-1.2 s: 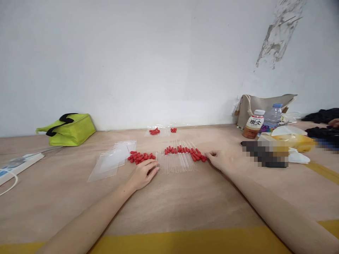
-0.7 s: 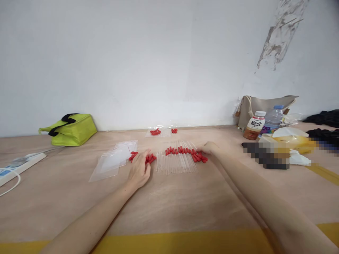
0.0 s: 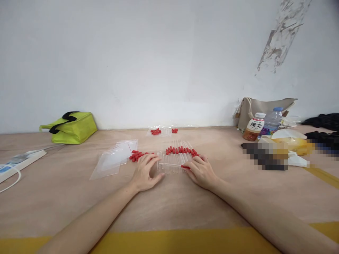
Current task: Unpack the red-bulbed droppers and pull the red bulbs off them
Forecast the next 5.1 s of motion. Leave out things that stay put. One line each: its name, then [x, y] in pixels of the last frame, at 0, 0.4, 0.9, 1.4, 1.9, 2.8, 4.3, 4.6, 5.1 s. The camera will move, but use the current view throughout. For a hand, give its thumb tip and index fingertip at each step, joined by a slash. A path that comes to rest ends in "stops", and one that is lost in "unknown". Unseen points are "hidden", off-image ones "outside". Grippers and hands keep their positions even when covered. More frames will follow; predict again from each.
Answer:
red rubber bulb: [185, 167] [182, 171] [182, 174] [199, 149] [204, 151] [203, 154] hidden hidden hidden
clear dropper tube: [170, 165] [172, 172] [170, 174] [160, 156] [161, 158] hidden hidden hidden hidden
red rubber bulb: hidden hidden hidden hidden hidden [190, 150] [180, 173] [180, 177] [189, 167]
clear dropper tube: hidden hidden hidden hidden hidden hidden [172, 174] [171, 175] [163, 167]
left hand: [163, 172]/[163, 159] [171, 174]/[172, 174] [170, 175]/[171, 176] [154, 162]/[161, 156] [160, 161]/[164, 161] [153, 162]/[158, 159] [171, 175]/[174, 172] [169, 175]/[171, 176] [161, 169]/[165, 168]
right hand: [186, 167]/[185, 167] [184, 171]/[180, 168] [185, 173]/[183, 174] [202, 152]/[197, 149] [204, 150]/[207, 153] [204, 151]/[204, 153] [179, 174]/[180, 172] [179, 177]/[182, 176] [189, 168]/[186, 167]

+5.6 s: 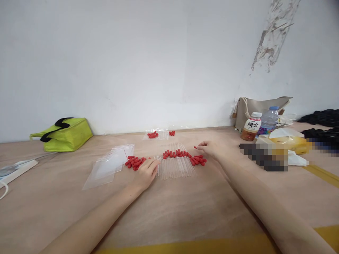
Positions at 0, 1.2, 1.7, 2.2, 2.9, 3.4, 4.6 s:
red rubber bulb: [187, 154] [187, 154] [187, 154] [184, 162] [177, 179] [187, 167] [196, 154]
clear dropper tube: hidden hidden hidden hidden [168, 180] [156, 170] [162, 166]
left hand: [156, 165]/[161, 164] [165, 179]/[166, 169] [166, 180]/[166, 166] [160, 172]/[162, 163] [169, 181]/[171, 179] [151, 174]/[155, 171] [171, 177]/[168, 167]
right hand: [197, 147]/[199, 148] [188, 151]/[192, 152] [183, 150]/[185, 151] unknown

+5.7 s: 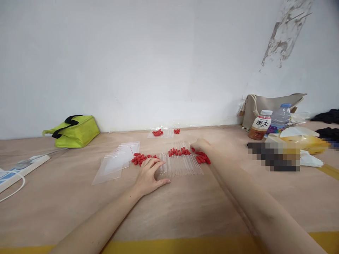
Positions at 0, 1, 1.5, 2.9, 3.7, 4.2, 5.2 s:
red rubber bulb: [193, 150] [183, 175] [183, 178] [205, 148] [202, 151] hidden hidden
clear dropper tube: hidden [174, 176] [173, 179] [166, 165] hidden hidden hidden
red rubber bulb: hidden hidden hidden [188, 152] [188, 152] [187, 152] [188, 174]
left hand: [169, 181]/[166, 163] [173, 177]/[174, 177] [171, 179]/[174, 179] [171, 168]/[173, 164] [175, 179]/[173, 160] [170, 176]/[165, 156] [177, 175]/[178, 175]
right hand: [192, 148]/[195, 147] [184, 176]/[182, 173] [186, 177]/[188, 179] [207, 148]/[208, 149] [199, 143]/[201, 145] [185, 150]/[188, 150] [189, 176]/[188, 174]

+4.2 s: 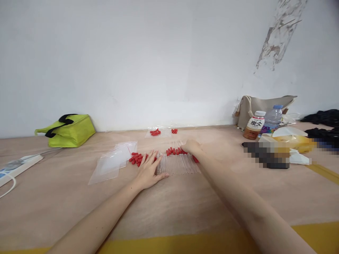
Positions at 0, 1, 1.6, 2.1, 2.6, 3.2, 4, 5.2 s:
red rubber bulb: [185, 151] [185, 173] [186, 176] [204, 147] [204, 148] [204, 152] hidden hidden
clear dropper tube: hidden [175, 173] [175, 175] [163, 155] [168, 159] [169, 166] hidden hidden
red rubber bulb: hidden hidden hidden hidden [187, 151] [187, 151] [186, 150] [186, 171]
left hand: [168, 175]/[163, 155] [175, 174]/[176, 174] [173, 176]/[175, 176] [161, 162]/[166, 156] [168, 163]/[172, 164] [178, 173]/[176, 164] [173, 173]/[175, 165] [174, 174]/[177, 171]
right hand: [182, 149]/[185, 150] [186, 174]/[186, 173] [188, 175]/[188, 176] [206, 150]/[202, 147] [206, 148]/[206, 149] [205, 149]/[204, 149] [188, 149]/[189, 150] [185, 172]/[184, 170]

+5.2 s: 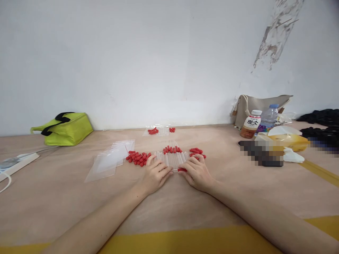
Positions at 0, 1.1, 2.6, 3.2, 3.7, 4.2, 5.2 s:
red rubber bulb: [182, 169] [192, 163] hidden [207, 153] hidden hidden hidden
clear dropper tube: [172, 170] [160, 162] [165, 162] hidden hidden hidden hidden
red rubber bulb: hidden hidden [181, 150] [181, 150] [181, 150] [180, 150] [179, 171]
left hand: [170, 172]/[174, 169] [157, 165]/[162, 163] [168, 172]/[169, 164] [164, 166]/[166, 159] [167, 174]/[165, 160] [167, 174]/[164, 161] [168, 172]/[171, 172]
right hand: [181, 171]/[180, 169] [191, 165]/[190, 165] unknown

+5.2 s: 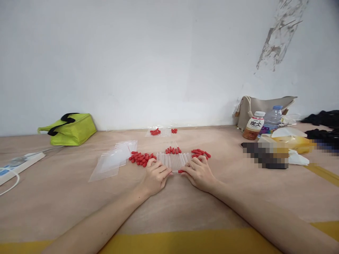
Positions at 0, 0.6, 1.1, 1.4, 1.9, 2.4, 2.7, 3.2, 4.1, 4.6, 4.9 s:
red rubber bulb: [181, 171] [192, 164] [208, 146] [206, 150] [207, 154] hidden hidden hidden hidden hidden hidden
clear dropper tube: [172, 171] [165, 164] [169, 156] [173, 161] [175, 162] hidden hidden hidden hidden hidden hidden
red rubber bulb: hidden hidden [179, 150] [179, 150] [179, 150] [179, 150] [179, 150] [181, 156] [178, 174] [190, 162] [202, 142]
clear dropper tube: hidden hidden hidden hidden hidden hidden hidden [169, 155] [169, 174] [157, 162] [155, 158]
left hand: [170, 173]/[173, 173] [162, 167]/[164, 166] [167, 159]/[172, 158] [173, 165]/[175, 167] [177, 168]/[177, 167] [159, 167]/[161, 165] [158, 167]/[160, 167] [159, 166]/[158, 152] [167, 174]/[169, 174] [154, 166]/[159, 162] [153, 158]/[158, 153]
right hand: [183, 171]/[181, 169] [194, 164]/[191, 164] [209, 147]/[209, 147] [205, 152]/[206, 151] [209, 150]/[208, 151] [187, 147]/[187, 149] [179, 150]/[181, 149] [182, 156]/[183, 157] [182, 173]/[179, 173] [191, 164]/[187, 163] [204, 146]/[201, 142]

